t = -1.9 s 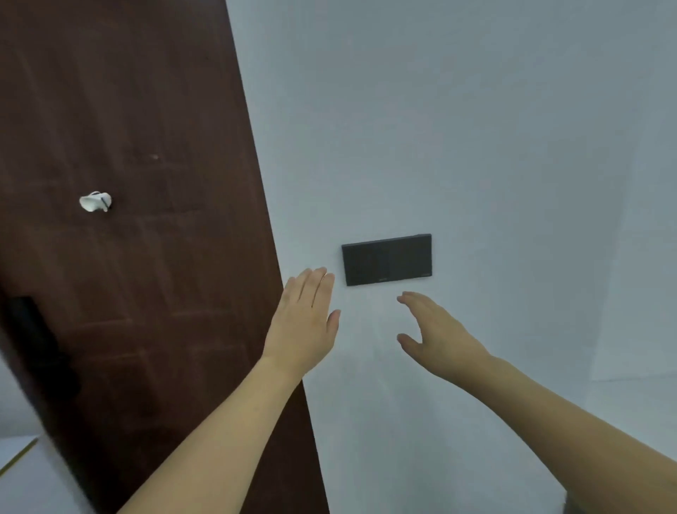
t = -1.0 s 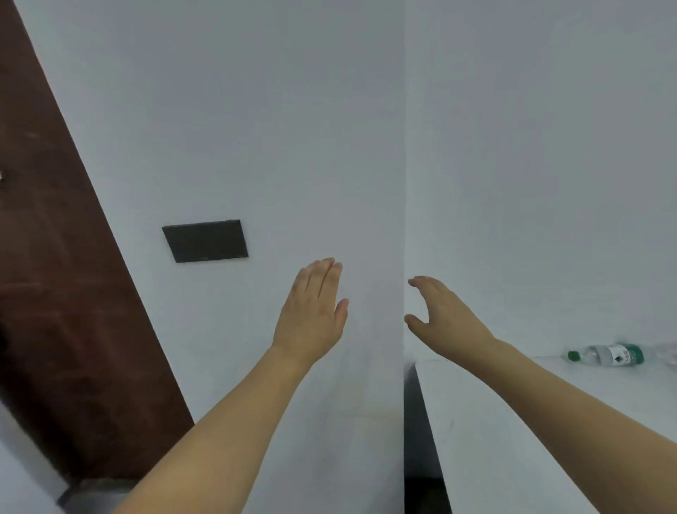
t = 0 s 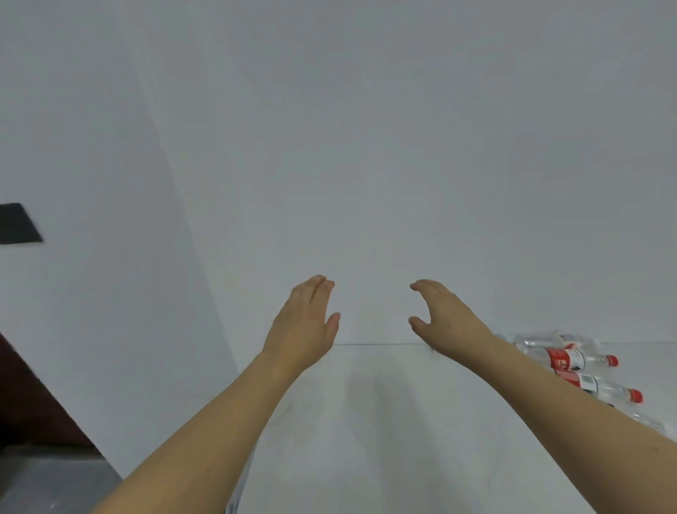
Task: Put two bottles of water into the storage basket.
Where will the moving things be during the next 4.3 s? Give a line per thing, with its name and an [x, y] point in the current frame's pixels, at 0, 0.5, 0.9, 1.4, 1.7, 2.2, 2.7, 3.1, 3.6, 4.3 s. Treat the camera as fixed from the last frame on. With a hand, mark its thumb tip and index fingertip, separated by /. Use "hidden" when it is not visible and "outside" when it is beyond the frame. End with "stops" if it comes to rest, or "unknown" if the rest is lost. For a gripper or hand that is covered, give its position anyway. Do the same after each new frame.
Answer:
red-capped water bottle with red label: hidden [645, 456] [645, 456] [641, 464] [619, 462] [575, 395] [539, 377] [505, 324] [357, 359] outside
white-capped water bottle with dark green label: [639, 420] [639, 420] [639, 420] [597, 418] [601, 408] [611, 384] [590, 372] [597, 331] [480, 355] [29, 410]
left hand: [335, 312]/[328, 281] [466, 333]/[445, 319] [585, 417]/[570, 399] [613, 475]/[598, 442] [619, 485]/[593, 455] [591, 428]/[569, 406] [553, 398]/[527, 378] [513, 337]/[483, 319] [384, 370]/[347, 347] outside
right hand: [412, 315]/[412, 282] [559, 337]/[547, 312] [624, 400]/[609, 388] [637, 446]/[613, 412] [635, 441]/[618, 412] [609, 382]/[614, 371] [565, 347]/[565, 340] [569, 267]/[566, 268] [453, 262]/[462, 261] [42, 288]/[58, 286]

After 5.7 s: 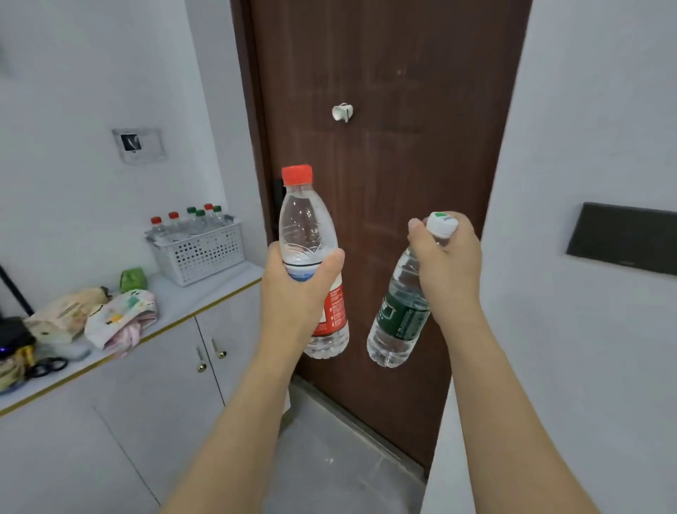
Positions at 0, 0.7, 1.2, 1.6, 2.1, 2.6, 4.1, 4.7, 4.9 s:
red-capped water bottle with red label: [313, 265] [211, 178] [152, 173] [147, 189] [160, 219] [166, 232] [172, 233] stops
white-capped water bottle with dark green label: [407, 297] [263, 193] [205, 182] [184, 204] [182, 225] [182, 230] [185, 225] stops
left hand: [337, 250]/[310, 243] [219, 171]/[209, 174] [155, 170]/[147, 176] [154, 186]/[149, 192] [175, 230]/[166, 222] [178, 246]/[165, 241] [180, 242]/[162, 239] [214, 199]/[207, 191] [245, 195]/[238, 183]
right hand: [415, 220]/[425, 218] [273, 158]/[280, 158] [211, 154]/[217, 154] [182, 180]/[189, 180] [180, 206]/[181, 201] [175, 213]/[176, 211] [189, 220]/[191, 211] [246, 202]/[251, 191] [271, 200]/[276, 188]

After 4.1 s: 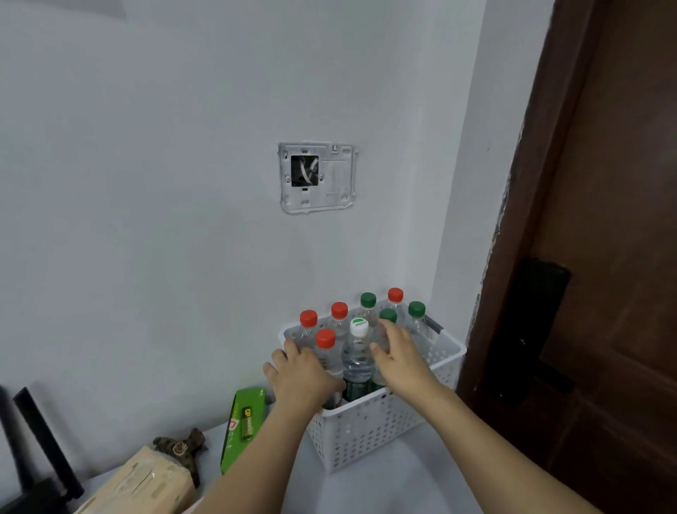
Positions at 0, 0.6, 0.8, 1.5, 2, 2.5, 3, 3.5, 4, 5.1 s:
left hand: [342, 379]/[308, 354] [464, 338]/[441, 306] [594, 376]/[562, 325] unknown
right hand: [369, 340]/[374, 314] [564, 376]/[565, 335] outside unknown

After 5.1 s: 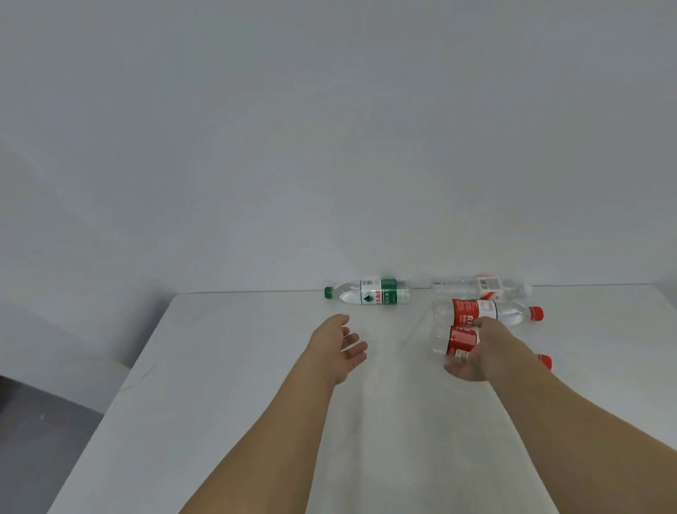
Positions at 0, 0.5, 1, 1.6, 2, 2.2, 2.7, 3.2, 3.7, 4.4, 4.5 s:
green-capped water bottle with green and white label: [369, 291] [369, 291] [370, 295] [356, 333] [292, 293] [226, 327] outside outside outside outside outside
red-capped water bottle with red label: [478, 346] [478, 346] [490, 346] [476, 352] [457, 311] [393, 316] [46, 397] outside outside outside outside

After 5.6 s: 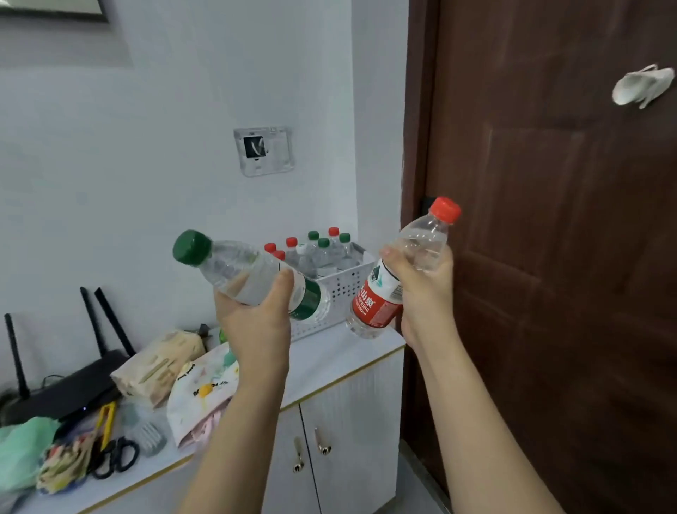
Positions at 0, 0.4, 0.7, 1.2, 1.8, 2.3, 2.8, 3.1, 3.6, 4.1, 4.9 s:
green-capped water bottle with green and white label: [257, 279] [254, 233] [270, 237] [282, 269] [284, 278] [285, 279] [286, 277] [286, 277] [286, 277] [286, 277] hidden
red-capped water bottle with red label: [401, 270] [344, 224] [319, 228] [312, 264] [308, 273] [307, 274] [310, 272] [310, 272] [310, 272] [310, 272] hidden
left hand: [287, 268]/[249, 265] [273, 227]/[250, 223] [288, 238]/[269, 230] [294, 276]/[278, 274] [293, 275]/[281, 278] [296, 276]/[281, 283] [302, 260]/[279, 251] [345, 249]/[332, 222] [424, 257]/[416, 222] [589, 337]/[576, 273] unknown
right hand: [380, 253]/[409, 237] [328, 209]/[354, 201] [306, 214]/[330, 205] [300, 252]/[306, 245] [311, 248]/[301, 258] [310, 249]/[301, 261] [325, 245]/[330, 239] [391, 252]/[403, 231] [490, 281]/[516, 245] outside unknown

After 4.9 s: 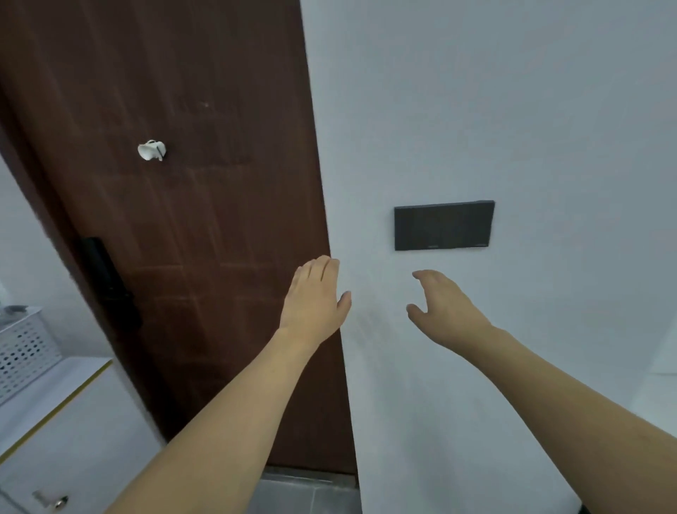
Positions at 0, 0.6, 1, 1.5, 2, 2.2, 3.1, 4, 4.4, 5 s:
left hand: [347, 290]/[334, 260] [552, 301]/[527, 265] outside outside outside outside outside outside outside outside
right hand: [411, 301]/[417, 270] [639, 325]/[625, 285] outside outside outside outside outside outside outside outside

